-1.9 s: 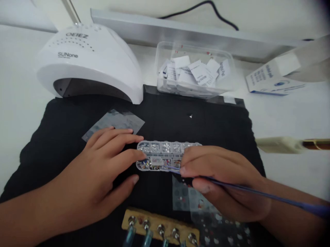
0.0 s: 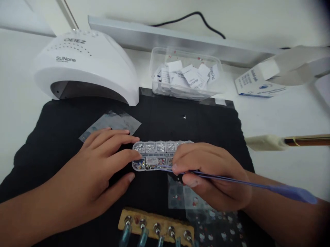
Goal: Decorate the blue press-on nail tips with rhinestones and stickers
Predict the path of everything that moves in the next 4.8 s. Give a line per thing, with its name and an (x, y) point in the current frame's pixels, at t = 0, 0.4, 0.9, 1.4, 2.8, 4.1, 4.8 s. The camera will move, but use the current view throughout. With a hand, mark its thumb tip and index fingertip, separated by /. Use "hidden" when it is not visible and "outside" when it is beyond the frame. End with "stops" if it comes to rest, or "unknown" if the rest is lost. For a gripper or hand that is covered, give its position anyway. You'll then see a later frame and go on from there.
left hand: (127, 171)/(141, 160) (127, 171)/(141, 159) (127, 170)/(141, 159) (128, 169)/(141, 159) (130, 172)/(138, 158) (128, 193)/(140, 184) (128, 200)/(143, 193)

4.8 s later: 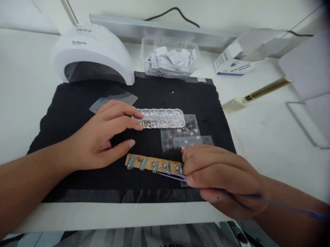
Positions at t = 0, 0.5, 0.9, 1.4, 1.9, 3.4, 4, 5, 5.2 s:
purple tweezers: (232, 193) (235, 193) (240, 196) (245, 197) (245, 196) (245, 190) (246, 190) (253, 173) (253, 159)
left hand: (131, 139)/(142, 131) (137, 171)/(153, 172) (153, 178)/(161, 168) (154, 171)/(161, 166) (154, 171)/(159, 166) (156, 171)/(160, 165) (157, 170)/(160, 165) (154, 168)/(159, 165) (154, 170)/(160, 164)
right hand: (207, 189)/(187, 185) (208, 194)/(189, 186) (207, 194)/(187, 185) (208, 195)/(189, 185) (208, 195)/(188, 184) (211, 187)/(190, 187) (207, 185)/(190, 185) (215, 177)/(197, 179) (223, 163)/(207, 163)

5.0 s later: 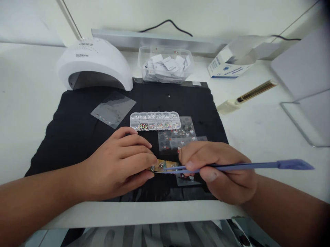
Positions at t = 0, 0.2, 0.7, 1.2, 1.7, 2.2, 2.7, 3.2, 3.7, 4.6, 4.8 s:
purple tweezers: (232, 167) (232, 155) (240, 146) (247, 134) (327, 152) hidden (201, 113) (186, 120) (157, 134) (153, 132) (154, 130)
left hand: (151, 168)/(155, 164) (151, 169)/(156, 164) (149, 178)/(154, 157) (128, 129)/(135, 122) (125, 126)/(129, 114) (130, 118)/(142, 120) (135, 121)/(145, 122) (137, 120)/(145, 120) (140, 122)/(144, 123) stops
right hand: (202, 173)/(186, 175) (209, 160)/(194, 160) (221, 144)/(208, 149) (228, 128)/(210, 131) (253, 142)/(241, 134) unknown

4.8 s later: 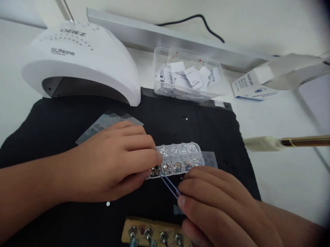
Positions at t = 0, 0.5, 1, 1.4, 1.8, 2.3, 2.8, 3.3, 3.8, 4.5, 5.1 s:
purple tweezers: (178, 196) (216, 211) (234, 199) (232, 197) (230, 196) (230, 197) (229, 200) (229, 201) (251, 220) hidden hidden
wooden stand with blue nail tips: (162, 235) (162, 235) (162, 235) (162, 235) (162, 235) (162, 235) (162, 235) (162, 235) (162, 235) (162, 235) (158, 229)
left hand: (149, 165)/(151, 167) (151, 165)/(154, 167) (150, 166)/(157, 167) (150, 165)/(155, 168) (150, 165)/(155, 168) (150, 165)/(156, 166) (149, 164)/(155, 167) (149, 165)/(155, 167) (150, 165)/(156, 164) (144, 206)/(157, 177) (137, 237)/(170, 211)
right hand: (185, 207)/(177, 203) (196, 202)/(186, 195) (198, 184)/(191, 184) (201, 190)/(184, 186) (200, 189)/(183, 185) (200, 190)/(183, 185) (201, 193)/(184, 190) (202, 194)/(186, 189) (214, 211)/(193, 203) unknown

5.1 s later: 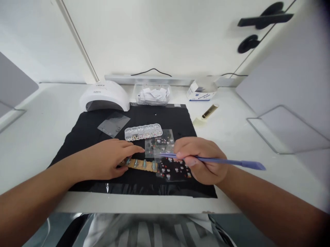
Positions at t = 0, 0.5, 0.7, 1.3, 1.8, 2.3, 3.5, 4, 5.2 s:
purple tweezers: (209, 161) (194, 169) (193, 174) (185, 174) (183, 173) (183, 173) (190, 160) (188, 159) (187, 160)
wooden stand with blue nail tips: (137, 164) (129, 162) (129, 161) (131, 160) (131, 161) (134, 161) (145, 163) stops
left hand: (125, 162)/(142, 152) (120, 164)/(137, 150) (124, 167)/(140, 151) (130, 167)/(142, 152) (131, 167)/(142, 153) (134, 164)/(140, 157) (149, 163)/(147, 158) stops
right hand: (185, 158)/(177, 162) (176, 167)/(169, 168) (175, 168)/(167, 170) (169, 169)/(163, 171) (169, 169)/(164, 169) (168, 169)/(163, 170) (172, 162)/(163, 161) stops

